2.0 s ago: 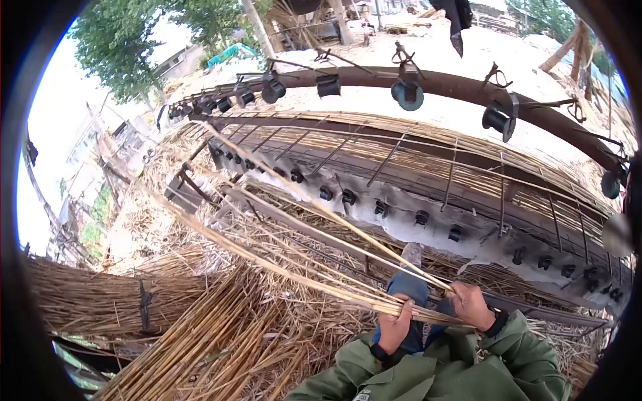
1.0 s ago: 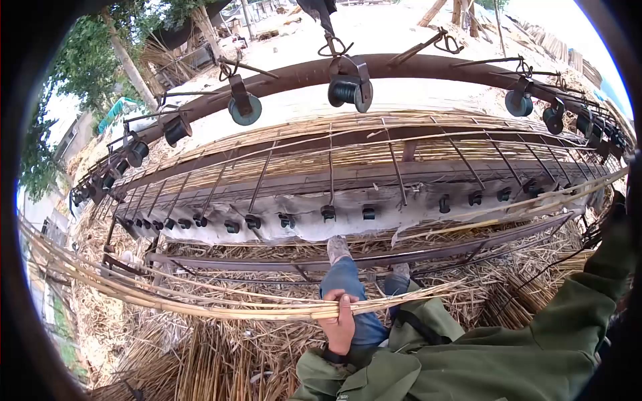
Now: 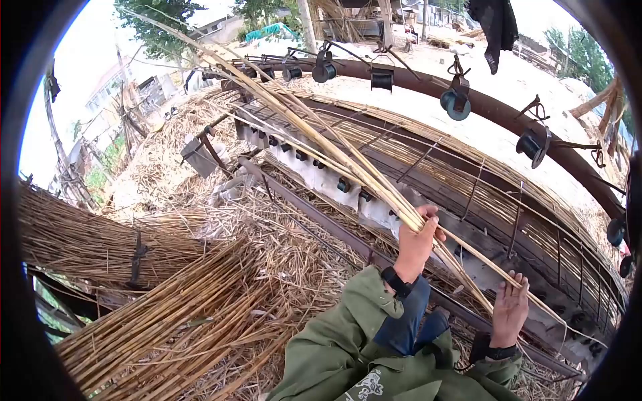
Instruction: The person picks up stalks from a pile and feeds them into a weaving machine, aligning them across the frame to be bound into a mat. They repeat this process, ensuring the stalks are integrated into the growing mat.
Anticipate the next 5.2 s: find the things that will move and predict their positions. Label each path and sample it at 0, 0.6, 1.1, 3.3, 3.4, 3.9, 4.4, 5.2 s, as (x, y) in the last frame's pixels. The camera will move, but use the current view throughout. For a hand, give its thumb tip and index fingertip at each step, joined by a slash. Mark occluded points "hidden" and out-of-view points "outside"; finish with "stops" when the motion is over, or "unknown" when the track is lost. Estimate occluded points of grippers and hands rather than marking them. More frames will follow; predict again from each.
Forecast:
bunch of long reed stalks: (371, 182) (337, 161) (346, 156) (479, 356) (377, 320) (334, 290) (322, 273) (351, 279)
pair of thin reed stalks: (461, 244) (422, 206) hidden hidden hidden hidden hidden hidden
left hand: (435, 218)/(435, 209) (362, 160)/(358, 153) (374, 161)/(371, 156) (359, 306)/(354, 292) (378, 301)/(382, 298) (372, 293)/(376, 291) (384, 302)/(386, 294) (411, 311)/(416, 291)
right hand: (531, 286)/(527, 278) (528, 278)/(523, 276) (461, 232)/(452, 224) (428, 356)/(436, 346) (430, 355)/(438, 343) (424, 343)/(425, 331) (423, 331)/(423, 328) (432, 334)/(438, 331)

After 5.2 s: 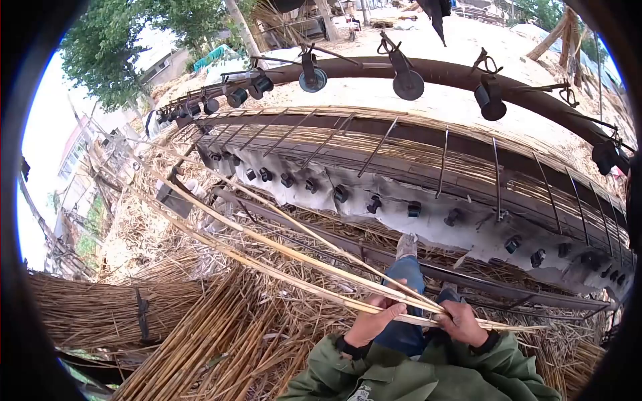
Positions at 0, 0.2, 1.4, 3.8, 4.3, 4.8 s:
bunch of long reed stalks: (336, 288) (330, 285) hidden hidden (445, 283) (354, 267)
left hand: (405, 306)/(406, 284) (407, 304)/(407, 298) unknown

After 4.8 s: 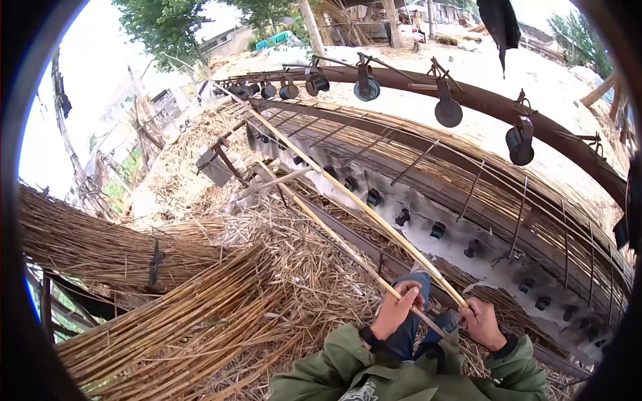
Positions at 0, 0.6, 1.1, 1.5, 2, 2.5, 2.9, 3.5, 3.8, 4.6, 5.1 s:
bunch of long reed stalks: (366, 266) (366, 275) (392, 257) (367, 222) (356, 213) (341, 188) (365, 184) (382, 203) (392, 205) (461, 217) (422, 265)
few thin reed stalks: (356, 200) (580, 347) (530, 323) (462, 271) (443, 255) (432, 237) (428, 222) (408, 198) (417, 198) (531, 232) (517, 218)
left hand: (416, 290)/(419, 287) (422, 298)/(425, 295) (465, 317)/(475, 313) (412, 241)/(416, 234) (380, 212)/(381, 205) (365, 183)/(366, 176) (407, 200)/(410, 193) (434, 221)/(441, 215) (436, 213)/(443, 206) (459, 185)/(460, 172) (466, 292)/(470, 274)

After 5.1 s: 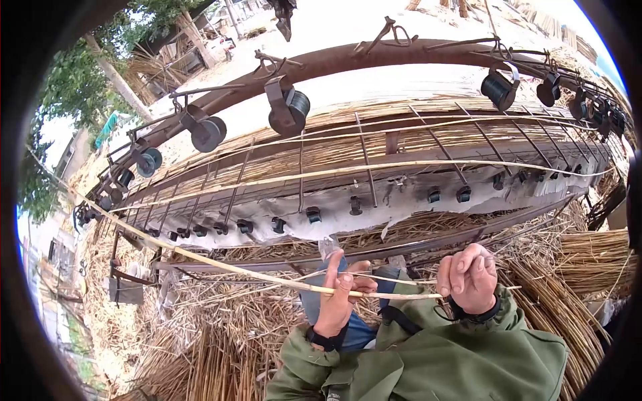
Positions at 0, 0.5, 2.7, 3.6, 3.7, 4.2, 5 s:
bunch of long reed stalks: (286, 283) (248, 330) hidden hidden hidden (393, 309) (346, 339)
few thin reed stalks: (351, 168) (245, 193) hidden hidden hidden hidden hidden
single thin reed stalk: (381, 279) (343, 279) hidden hidden hidden (377, 272) (387, 203)
left hand: (348, 275)/(344, 252) (293, 314)/(297, 302) unknown
right hand: (484, 260)/(463, 271) (419, 185)/(409, 163) unknown

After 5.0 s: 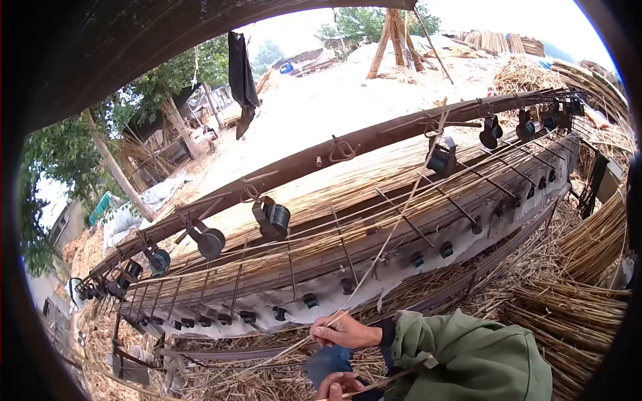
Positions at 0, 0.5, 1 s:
bunch of long reed stalks: (351, 393) (256, 356) (264, 351)
single thin reed stalk: (363, 281) (321, 338) (318, 271)
left hand: (333, 382)/(337, 370) (292, 335)/(297, 327) (307, 336)/(308, 321)
right hand: (316, 332)/(317, 341) (471, 283)/(458, 292) (493, 233)/(484, 230)

